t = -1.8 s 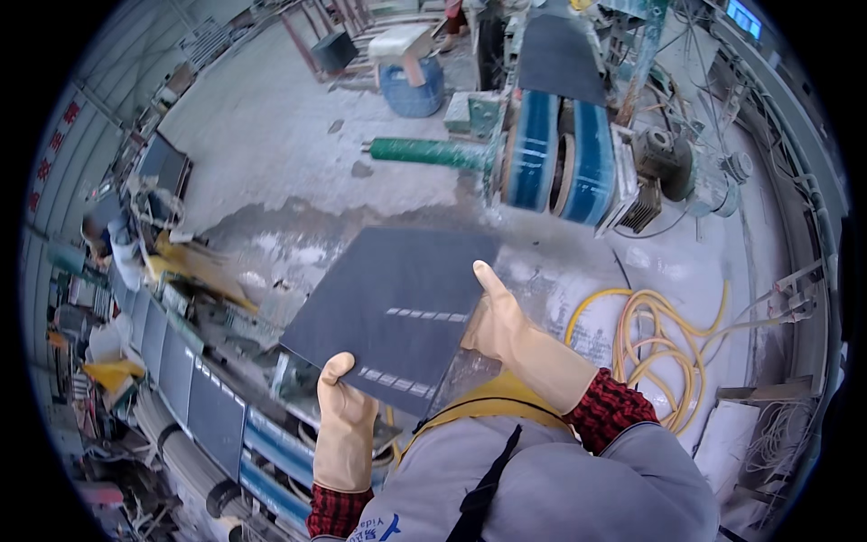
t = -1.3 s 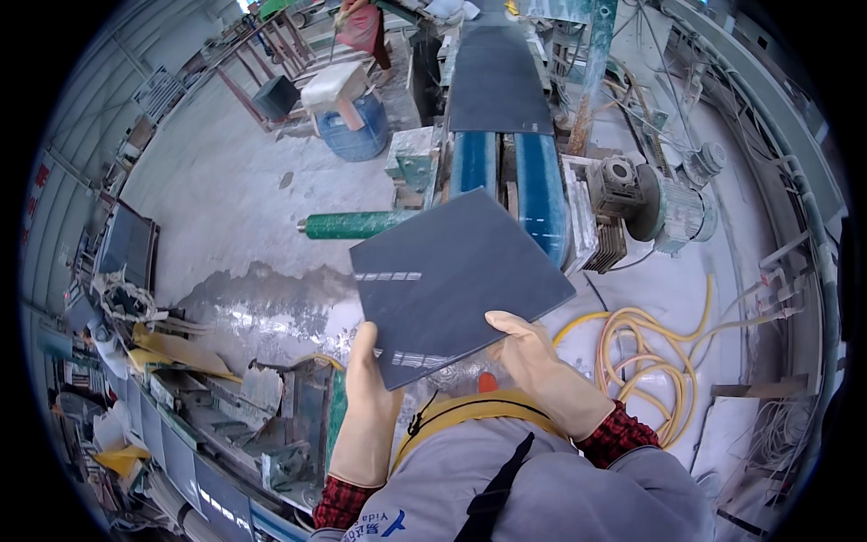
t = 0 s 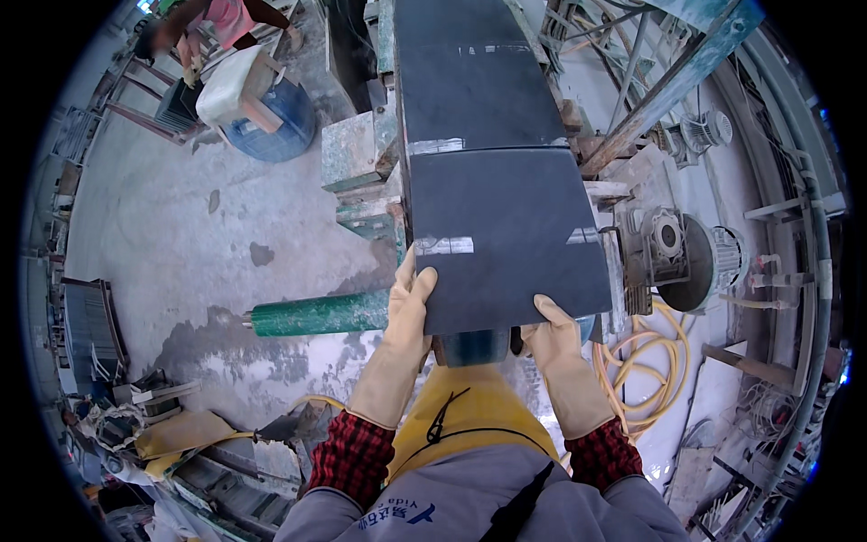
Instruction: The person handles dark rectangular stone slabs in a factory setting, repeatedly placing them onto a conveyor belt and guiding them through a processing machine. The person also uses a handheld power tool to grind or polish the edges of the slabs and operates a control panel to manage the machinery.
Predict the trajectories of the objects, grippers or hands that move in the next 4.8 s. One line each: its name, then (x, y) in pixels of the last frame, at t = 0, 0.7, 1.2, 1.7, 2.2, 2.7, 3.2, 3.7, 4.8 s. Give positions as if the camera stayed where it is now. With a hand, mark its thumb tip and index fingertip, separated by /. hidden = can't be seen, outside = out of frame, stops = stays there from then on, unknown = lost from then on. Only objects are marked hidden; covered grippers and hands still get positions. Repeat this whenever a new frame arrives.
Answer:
dark rectangular stone slab: (505, 237) (484, 263) stops
left hand: (435, 270)/(426, 243) (353, 346)/(351, 329) (358, 465)/(355, 453) (362, 523)/(356, 513) outside outside outside outside outside
right hand: (541, 303)/(538, 289) (544, 277)/(528, 290) (473, 293)/(470, 279) (585, 272)/(586, 258) (584, 395)/(586, 388) (480, 449)/(479, 436) (476, 461)/(482, 452) (506, 453)/(512, 440) (490, 443)/(497, 430)

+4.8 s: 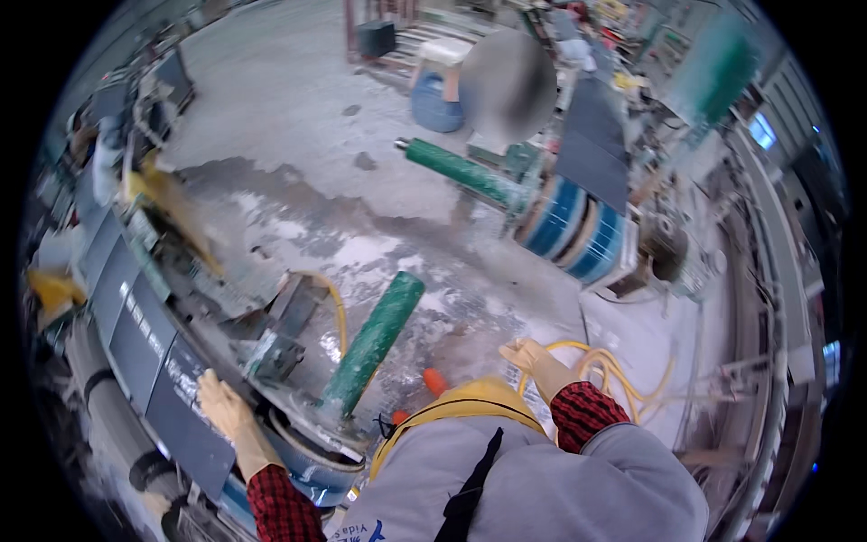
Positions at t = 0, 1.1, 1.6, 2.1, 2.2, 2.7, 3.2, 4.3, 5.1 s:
dark rectangular stone slab: (192, 420) (192, 420) (192, 420) (192, 420) (192, 420) (192, 420) (192, 420) (217, 434) (206, 441)
left hand: (222, 383)/(209, 370) (251, 417)/(231, 402) (257, 414)/(235, 410) (236, 389)/(214, 382) (229, 380)/(209, 374) (199, 349)/(181, 348) (247, 398)/(227, 387) (246, 490)/(256, 493) (198, 491)/(210, 481)
right hand: (502, 351)/(505, 353) (479, 341)/(482, 345) (490, 348)/(493, 351) (494, 343)/(496, 346) (501, 348)/(502, 351) (526, 370)/(530, 373) (494, 353)/(500, 355) (485, 361)/(491, 364) (490, 358)/(495, 361)

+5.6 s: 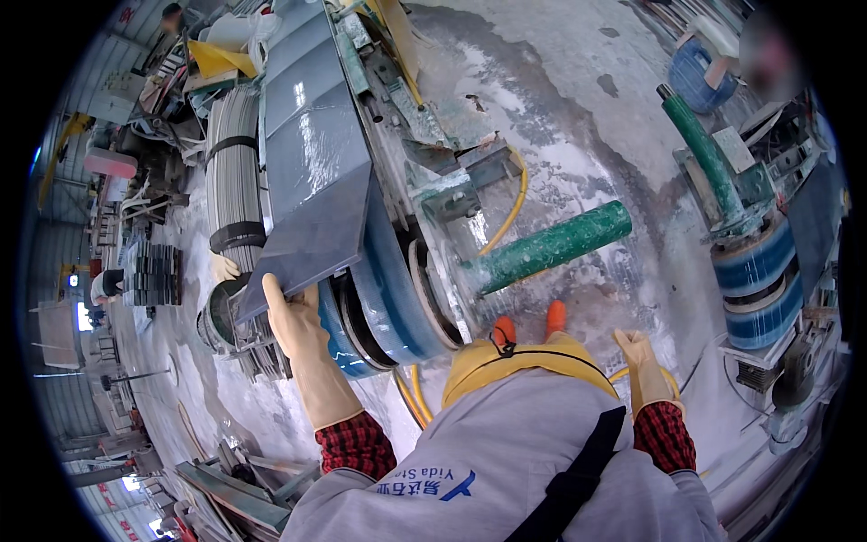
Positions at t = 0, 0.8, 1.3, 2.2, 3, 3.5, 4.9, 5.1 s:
dark rectangular stone slab: (314, 241) (316, 252) (331, 255) (714, 260) (801, 298) (803, 271) (801, 250) (801, 250)
left hand: (267, 279)/(282, 267) (289, 283)/(290, 264) (424, 302)/(410, 268) (683, 355)/(689, 326) (778, 253)/(773, 254) (777, 234)/(768, 234) (719, 192)/(706, 197) (672, 199)/(662, 203)
right hand: (614, 333)/(616, 339) (612, 333)/(614, 336) (535, 230)/(514, 230) (691, 319)/(678, 310) (777, 356)/(777, 333) (778, 322)/(779, 315) (774, 305)/(758, 307) (763, 264)/(761, 258)

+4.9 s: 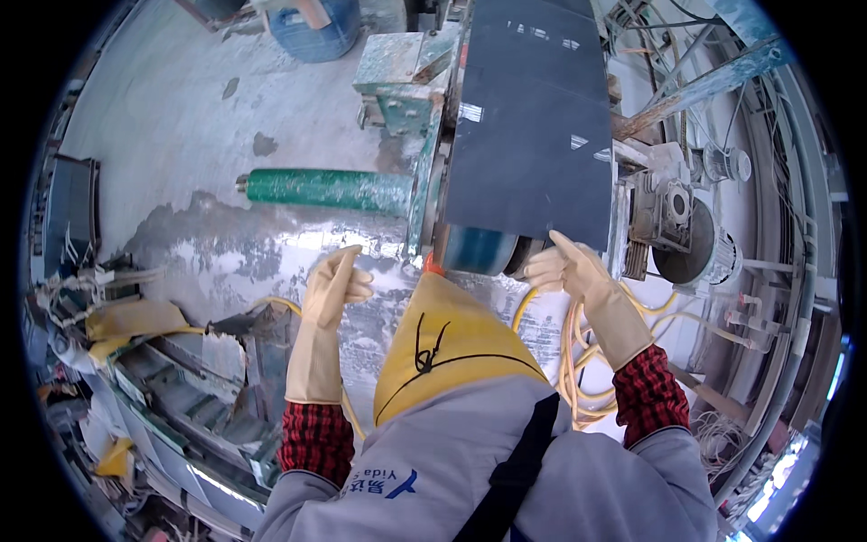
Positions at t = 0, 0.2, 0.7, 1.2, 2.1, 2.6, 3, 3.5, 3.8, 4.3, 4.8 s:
dark rectangular stone slab: (229, 502) (229, 502) (229, 502) (229, 502) (229, 502) (229, 502) (229, 502) (252, 506) (242, 522) (239, 528) (239, 530)
left hand: (352, 251)/(359, 250) (330, 322)/(337, 313) (330, 415)/(332, 404) (321, 434)/(323, 420) (294, 430)/(297, 414) (281, 403)/(284, 389) (284, 504)/(277, 508) (290, 526)/(290, 521) outside/(272, 541) outside outside
right hand: (552, 235)/(534, 259) (474, 256)/(470, 238) (554, 247)/(571, 214) (571, 278)/(596, 252) (483, 351)/(493, 339) (416, 269)/(421, 266) (361, 239)/(364, 235) (360, 325)/(358, 322) (351, 317)/(353, 308) (280, 402)/(282, 392) (254, 475)/(248, 472)

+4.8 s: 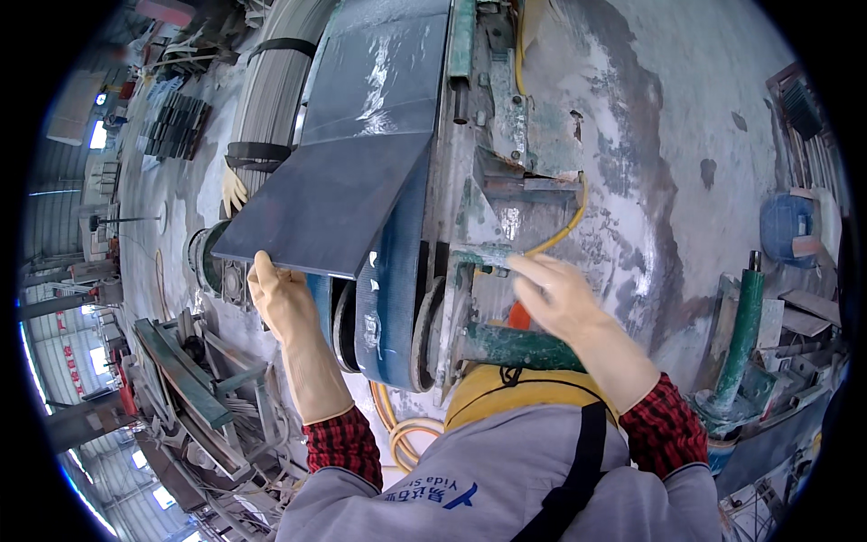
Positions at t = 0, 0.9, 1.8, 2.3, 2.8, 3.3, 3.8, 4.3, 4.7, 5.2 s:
dark rectangular stone slab: (325, 203) (320, 211) (432, 272) (712, 435) (680, 488) (694, 483) (695, 475) (696, 473) stops
left hand: (261, 255)/(270, 257) (241, 258)/(266, 231) (342, 371)/(376, 302) (725, 427)/(718, 405) (710, 457)/(707, 445) (720, 452)/(716, 439) (722, 440)/(713, 434) (705, 454)/(699, 451) (705, 450)/(700, 443) (708, 447)/(702, 440)
right hand: (523, 282)/(515, 263) (424, 177)/(417, 137) (561, 326)/(491, 304) (676, 487)/(671, 469) (649, 499)/(655, 488) (663, 494)/(669, 484) (663, 483)/(667, 476) (662, 477)/(666, 467) stops

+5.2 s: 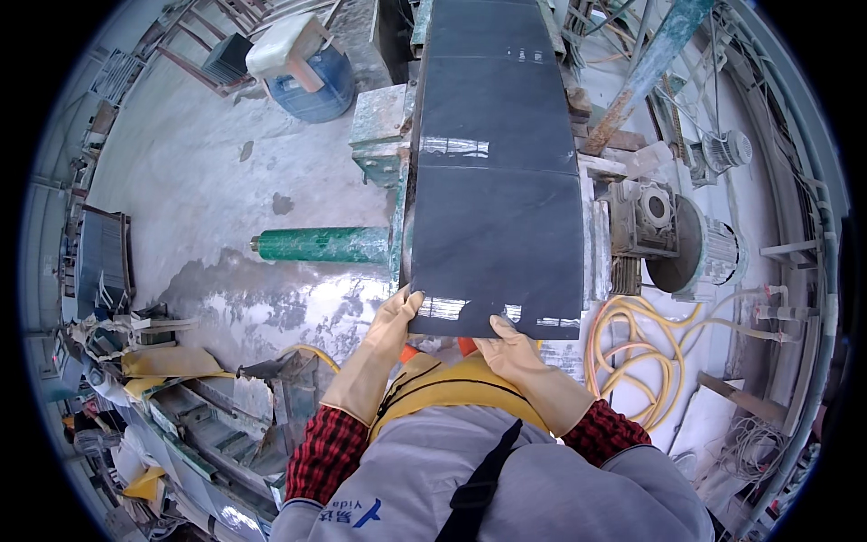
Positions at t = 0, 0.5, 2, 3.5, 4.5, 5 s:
dark rectangular stone slab: (497, 251) (494, 244) (497, 233) hidden hidden hidden
left hand: (421, 293)/(432, 285) (419, 289)/(431, 281) (382, 279)/(393, 282) (223, 348)/(230, 345) (140, 303)/(147, 303) (118, 301)/(123, 302)
right hand: (494, 320)/(489, 308) (493, 313)/(483, 303) (508, 294)/(501, 289) (196, 253)/(202, 252) (120, 266)/(123, 272) (104, 289)/(107, 295)

